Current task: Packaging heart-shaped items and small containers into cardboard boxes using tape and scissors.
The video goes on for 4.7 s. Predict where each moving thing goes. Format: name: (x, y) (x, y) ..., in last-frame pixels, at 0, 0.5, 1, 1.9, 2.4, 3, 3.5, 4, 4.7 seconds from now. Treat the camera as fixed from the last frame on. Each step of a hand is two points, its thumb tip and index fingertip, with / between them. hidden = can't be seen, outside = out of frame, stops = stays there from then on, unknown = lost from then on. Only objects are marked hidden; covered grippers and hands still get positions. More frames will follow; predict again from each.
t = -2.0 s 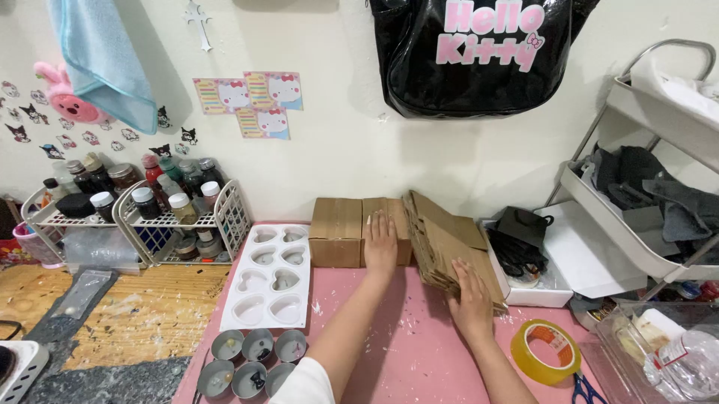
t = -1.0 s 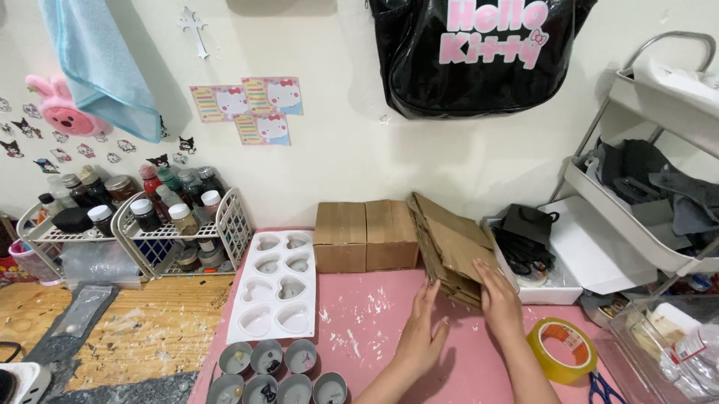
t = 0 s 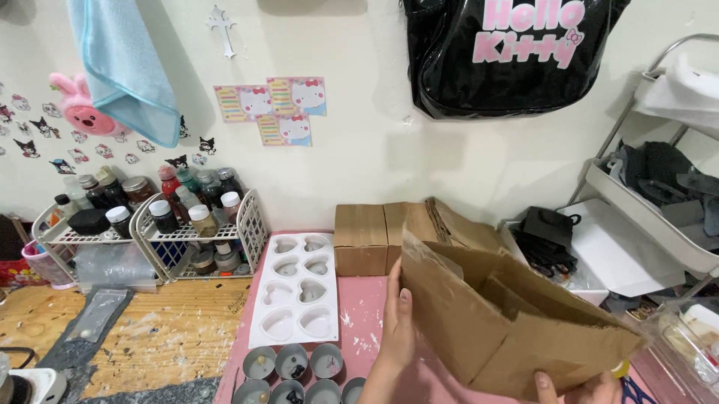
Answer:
brown cardboard box with flaps: (508, 322) (462, 344) (475, 341) (487, 352) (485, 359) (457, 351) (458, 350) (476, 356) (447, 353)
left hand: (404, 290)/(403, 257) (411, 290)/(425, 283) (445, 308)/(437, 288) (461, 342)/(460, 310) (464, 336)/(455, 318) (439, 310)/(429, 292) (444, 311)/(433, 280) (459, 313)/(445, 292) (432, 316)/(418, 289)
right hand: (540, 370)/(594, 347) (493, 367)/(532, 328) (519, 341)/(540, 309) (547, 358)/(546, 328) (528, 337)/(513, 310) (505, 385)/(491, 327) (507, 367)/(487, 336) (515, 345)/(505, 327) (473, 345)/(467, 331)

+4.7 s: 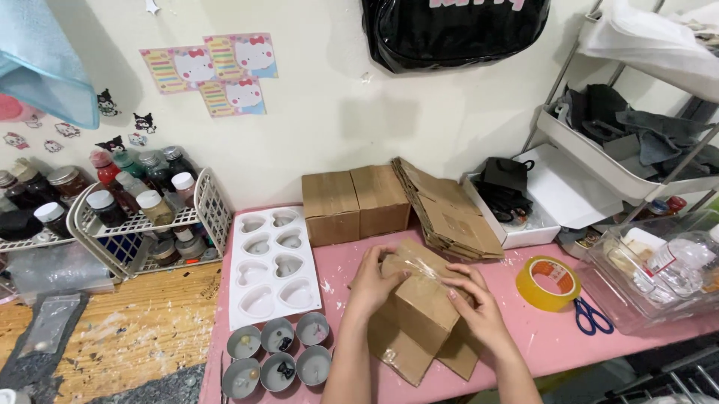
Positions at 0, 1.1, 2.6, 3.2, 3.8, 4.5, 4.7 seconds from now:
brown cardboard box with flaps: (425, 306) (441, 313) (437, 324) stops
left hand: (407, 274)/(391, 251) (413, 267)/(397, 248) (417, 266)/(421, 267) (416, 265)/(415, 268) (424, 268)/(421, 269) stops
right hand: (448, 295)/(442, 284) (477, 297)/(480, 287) (446, 295)/(432, 280) (434, 283)/(424, 271) (444, 289)/(430, 273) (462, 302)/(454, 301) (465, 308)/(462, 310)

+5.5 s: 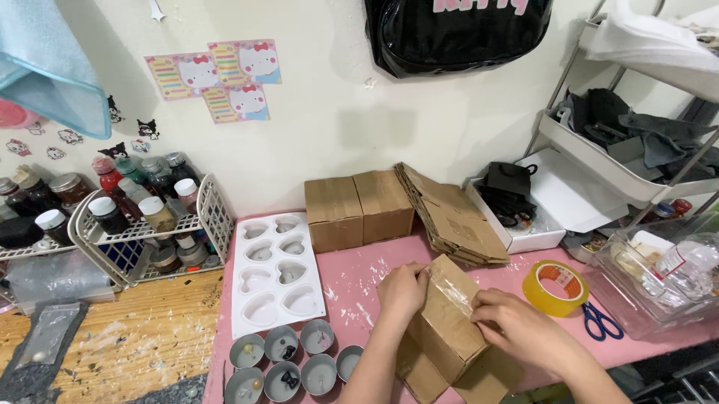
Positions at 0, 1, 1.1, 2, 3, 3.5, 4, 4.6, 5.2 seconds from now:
brown cardboard box with flaps: (445, 322) (444, 321) (442, 321) (441, 321) (438, 316) (436, 311) (429, 312) (429, 306) (428, 301)
yellow packing tape roll: (555, 287) (555, 287) (555, 287) (555, 287) (555, 287) (555, 287) (555, 287) (555, 287) (533, 292)
left hand: (427, 270)/(428, 269) (435, 271)/(429, 268) (434, 269)/(431, 268) (427, 267)/(425, 268) (426, 265)/(424, 265) (411, 264)/(405, 256) (467, 313)/(471, 282) (464, 320)/(465, 269) (470, 294)/(467, 272)
right hand: (482, 332)/(474, 321) (447, 372)/(452, 304) (448, 374)/(450, 304) (448, 368)/(442, 303) (441, 347)/(436, 320) (460, 339)/(464, 317) (478, 321)/(467, 312) (485, 311)/(482, 288) (537, 319)/(547, 303)

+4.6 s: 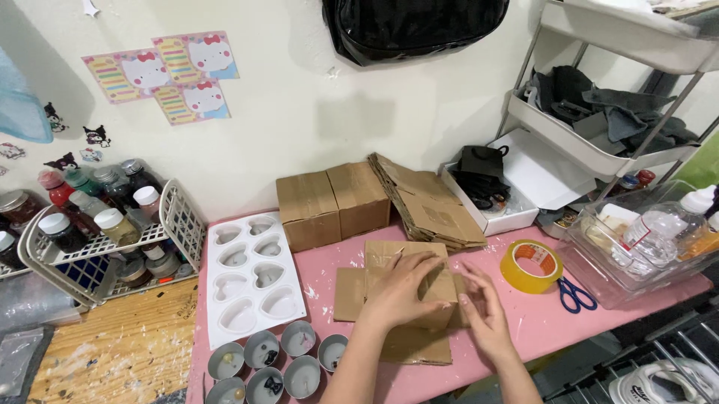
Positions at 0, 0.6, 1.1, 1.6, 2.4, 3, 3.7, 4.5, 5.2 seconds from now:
brown cardboard box with flaps: (406, 296) (403, 293) (389, 292) stops
yellow packing tape roll: (531, 266) (508, 272) (486, 306) (432, 261) (392, 223) (412, 209) (377, 226) (356, 224) (351, 252)
left hand: (441, 307)/(440, 256) (445, 281)/(441, 259) (458, 293)/(466, 266) (397, 260)/(402, 241) (361, 240)/(357, 226) (391, 251)/(390, 226) (343, 257)/(355, 223) (339, 257)/(342, 239) (332, 271)/(334, 231)
right hand: (463, 296)/(458, 273) (514, 298)/(522, 282) (511, 349)/(509, 322) (471, 265)/(456, 258) (453, 217)/(397, 186) (438, 210)/(379, 188) (363, 280)/(359, 253) (361, 274)/(344, 254) (372, 266)/(362, 261)

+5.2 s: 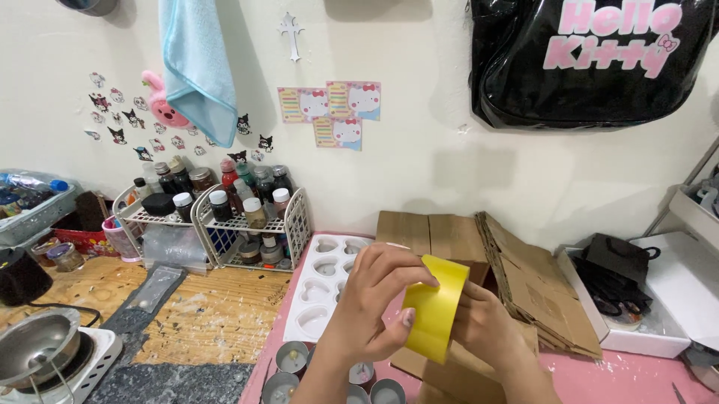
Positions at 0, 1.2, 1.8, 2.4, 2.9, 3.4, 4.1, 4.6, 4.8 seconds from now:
yellow packing tape roll: (436, 307) (490, 374) (484, 394) outside outside outside outside outside outside
left hand: (412, 318)/(425, 280) outside/(437, 365) outside/(449, 393) outside/(448, 392) outside outside outside/(438, 388) outside outside
right hand: (450, 327)/(441, 318) (562, 397)/(517, 357) outside/(510, 366) outside/(501, 362) outside/(476, 361) outside/(450, 364) outside/(439, 391) outside outside

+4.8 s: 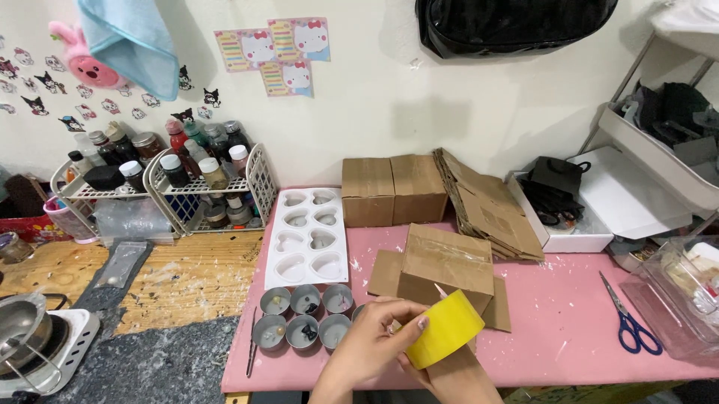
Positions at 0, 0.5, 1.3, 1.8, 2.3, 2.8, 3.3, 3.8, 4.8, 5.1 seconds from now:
yellow packing tape roll: (443, 329) (445, 335) (463, 353) (470, 343) (455, 340) (445, 338) (445, 338) (473, 347) (470, 318) (471, 326)
left hand: (423, 320)/(433, 315) (423, 326)/(433, 323) (457, 320)/(453, 316) (454, 321)/(449, 313) (445, 313)/(443, 311) (430, 309)/(430, 305) (426, 306)/(427, 304) (453, 342)/(459, 326) (442, 320)/(452, 305) (441, 319)/(447, 311)
right hand: (405, 360)/(404, 325) (410, 368)/(412, 329) (453, 372)/(442, 356) (457, 368)/(445, 361) (442, 368)/(434, 347) (433, 366)/(426, 369) (431, 367)/(425, 370) (487, 331)/(495, 344) (483, 328)/(496, 287) (469, 351)/(483, 295)

